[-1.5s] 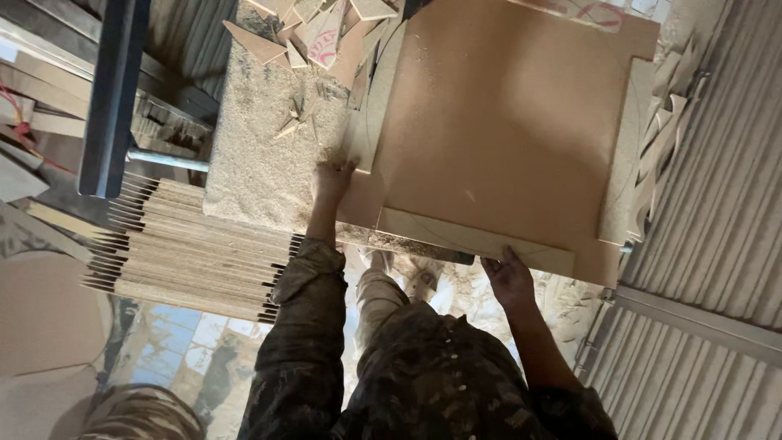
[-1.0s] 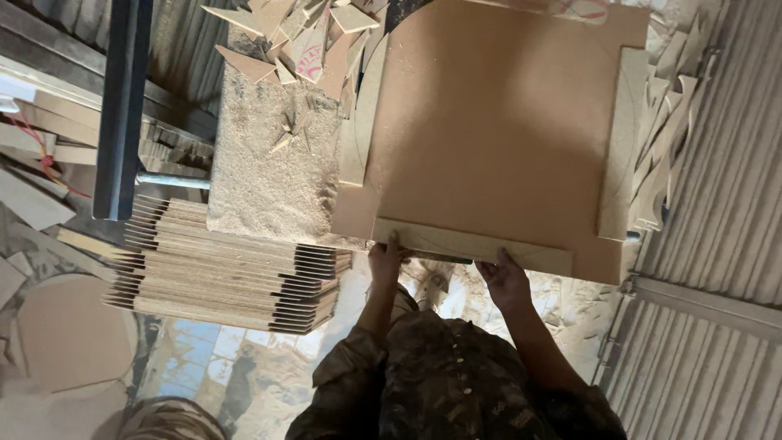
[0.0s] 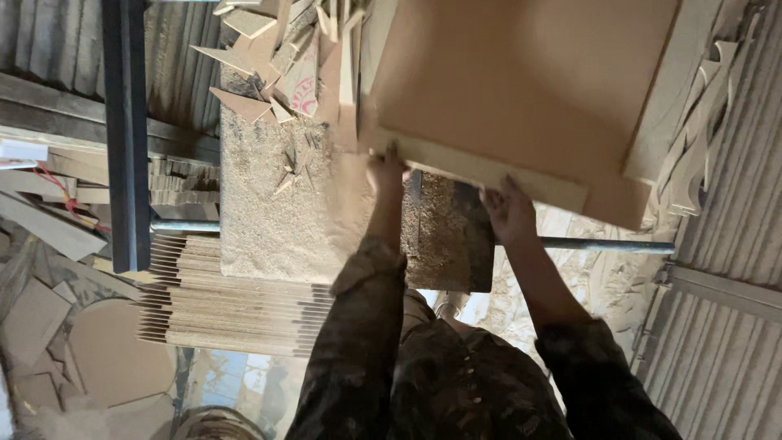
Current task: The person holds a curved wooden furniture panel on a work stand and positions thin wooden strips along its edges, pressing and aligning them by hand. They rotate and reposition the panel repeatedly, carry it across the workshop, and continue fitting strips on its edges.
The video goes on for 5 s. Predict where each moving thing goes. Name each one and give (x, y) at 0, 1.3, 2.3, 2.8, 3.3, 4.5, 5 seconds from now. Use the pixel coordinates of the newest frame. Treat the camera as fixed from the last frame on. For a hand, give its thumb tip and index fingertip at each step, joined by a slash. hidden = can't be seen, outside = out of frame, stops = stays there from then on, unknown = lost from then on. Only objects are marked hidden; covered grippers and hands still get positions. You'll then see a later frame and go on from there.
brown wooden panel with pale edge strips: (528, 61) (514, 138) (518, 145) (510, 147) (514, 141) (522, 146) (517, 156)
left hand: (395, 135)/(395, 153) (400, 231)/(408, 239) (383, 225)/(391, 235) (372, 213)/(381, 225) (418, 221)/(422, 233) (411, 228)/(416, 240) (401, 214)/(405, 221)
right hand: (510, 171)/(504, 169) (646, 233)/(633, 227) (627, 256)/(615, 252) (610, 273)/(595, 265) (595, 264)/(583, 260) (611, 257)/(599, 253) (599, 255)/(587, 245)

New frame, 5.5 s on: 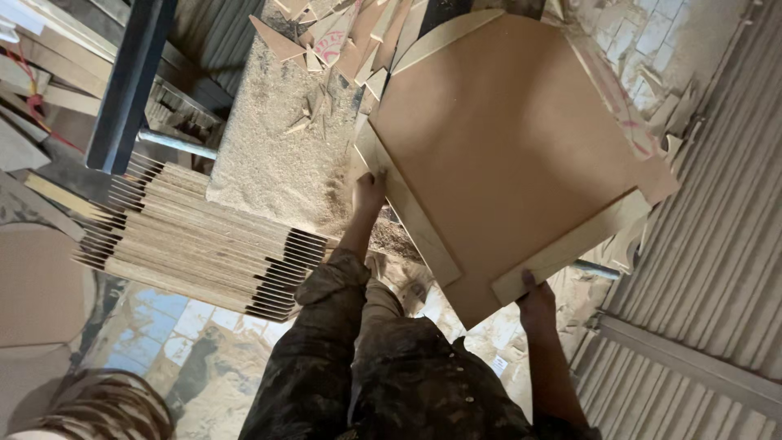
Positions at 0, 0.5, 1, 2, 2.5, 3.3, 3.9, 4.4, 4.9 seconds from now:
brown wooden panel with pale edge strips: (503, 159) (500, 158) (503, 142) (502, 146) (505, 144) (510, 144) (506, 149) (508, 131) (507, 147)
left hand: (384, 165)/(384, 184) (397, 190)/(394, 203) (397, 168)/(397, 182) (389, 154)/(387, 168) (395, 194)/(391, 202) (385, 187)/(384, 198) (372, 206)/(370, 218) (372, 161)/(368, 173) (364, 179)/(362, 191)
right hand: (530, 272)/(524, 264) (516, 277)/(510, 271) (509, 267)/(501, 261) (556, 250)/(547, 246) (540, 260)/(535, 254) (540, 269)/(537, 259) (518, 275)/(518, 265) (510, 252)/(509, 248) (503, 273)/(500, 265)

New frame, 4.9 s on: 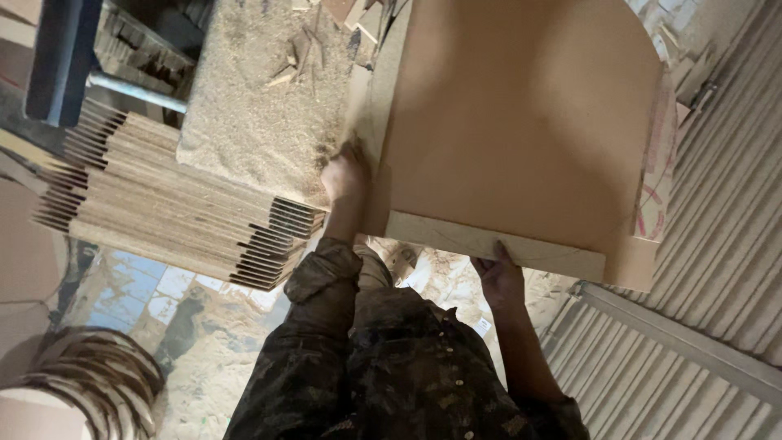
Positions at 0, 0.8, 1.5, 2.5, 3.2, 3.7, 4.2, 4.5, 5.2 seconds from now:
brown wooden panel with pale edge strips: (518, 110) (507, 117) (508, 125) (559, 37) (507, 120) (501, 115) (504, 121) (496, 124) (507, 98)
left hand: (358, 141)/(355, 154) (342, 94)/(335, 109) (370, 206)/(381, 217) (411, 39)/(416, 68) (381, 183)/(388, 188) (387, 165)/(394, 183) (376, 150)/(384, 168) (372, 146)/(380, 162) (396, 135)/(389, 148)
right hand: (501, 247)/(499, 238) (506, 268)/(502, 251) (489, 272)/(487, 263) (508, 152)/(508, 146) (625, 260)/(600, 246) (593, 229)/(590, 226) (582, 238)/(575, 236) (574, 243)/(567, 241) (552, 234)/(546, 234)

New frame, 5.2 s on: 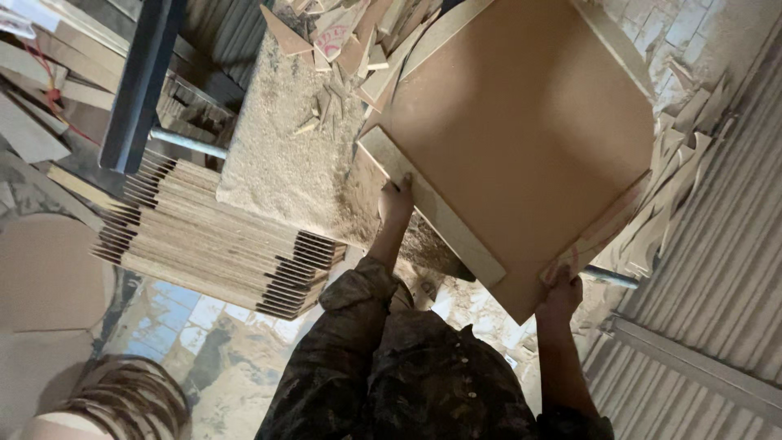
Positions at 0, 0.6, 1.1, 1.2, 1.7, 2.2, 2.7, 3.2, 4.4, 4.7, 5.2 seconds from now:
brown wooden panel with pale edge strips: (513, 137) (541, 91) (520, 149) (520, 144) (514, 149) (512, 152) (512, 156) (515, 145) (525, 148) stops
left hand: (410, 173)/(404, 185) (429, 99)/(419, 118) (403, 174)/(398, 188) (402, 163)/(397, 179) (399, 160)/(389, 178) (390, 152)/(386, 171) (402, 183)/(402, 188) (402, 170)/(404, 181) (397, 149)/(400, 166) (398, 172)/(399, 191) (396, 214)/(396, 225)
right hand: (567, 265)/(561, 265) (574, 221)/(569, 227) (588, 253)/(589, 245) (586, 249)/(588, 244) (572, 263)/(578, 250) (560, 271)/(562, 263) (543, 271)/(541, 261) (537, 271)/(534, 260) (555, 259)/(551, 250) (533, 263)/(537, 259) (534, 275)/(537, 273)

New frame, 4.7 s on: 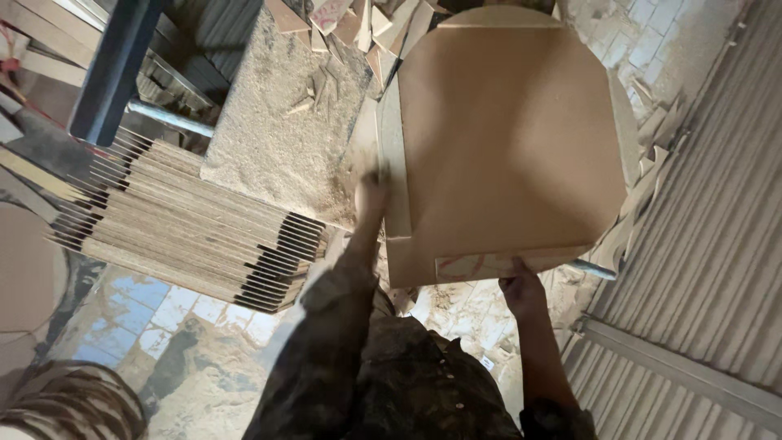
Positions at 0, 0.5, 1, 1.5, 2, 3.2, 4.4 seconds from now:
brown wooden panel with pale edge strips: (507, 144) (511, 147) (511, 135) (521, 113) (512, 144) (507, 147) (549, 60)
left hand: (389, 163)/(388, 183) (385, 205)/(384, 217) (384, 186)/(382, 197) (389, 148)/(385, 162) (367, 170)/(364, 187) (375, 242)/(379, 254) (420, 110)/(413, 125)
right hand: (517, 257)/(520, 253) (518, 269)/(521, 267) (509, 256)/(509, 259) (513, 234)/(510, 229) (485, 266)/(486, 269) (441, 262)/(441, 264) (471, 146)/(469, 149)

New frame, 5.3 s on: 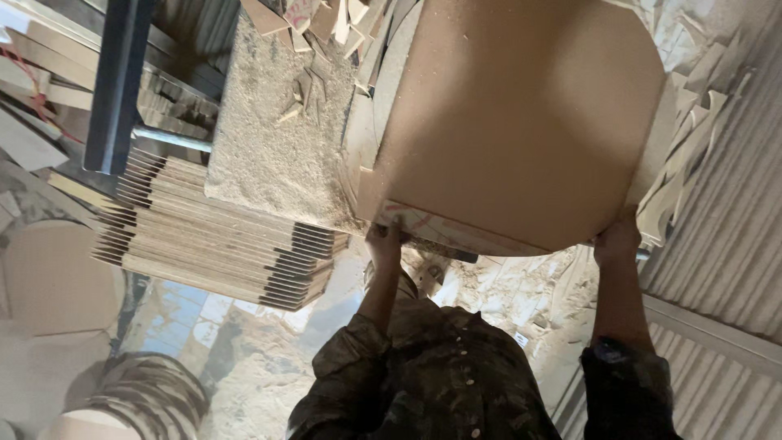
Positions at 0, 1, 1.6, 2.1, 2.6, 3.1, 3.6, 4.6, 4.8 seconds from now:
brown wooden panel with pale edge strips: (518, 116) (515, 112) (511, 111) (507, 113) (507, 109) (504, 110) (526, 67) (515, 115) (513, 115)
left hand: (397, 216)/(395, 218) (385, 200)/(386, 207) (377, 190)/(377, 202) (403, 203)/(406, 210) (399, 188)/(395, 192) (404, 183)/(400, 195) (402, 124)/(404, 137) (402, 194)/(398, 204) (401, 189)/(400, 196)
right hand: (638, 203)/(615, 201) (624, 206)/(599, 207) (614, 224)/(587, 226) (601, 232)/(580, 233) (591, 231)/(573, 236) (592, 229)/(574, 234) (598, 195)/(577, 198) (632, 214)/(611, 211) (630, 214)/(608, 211)

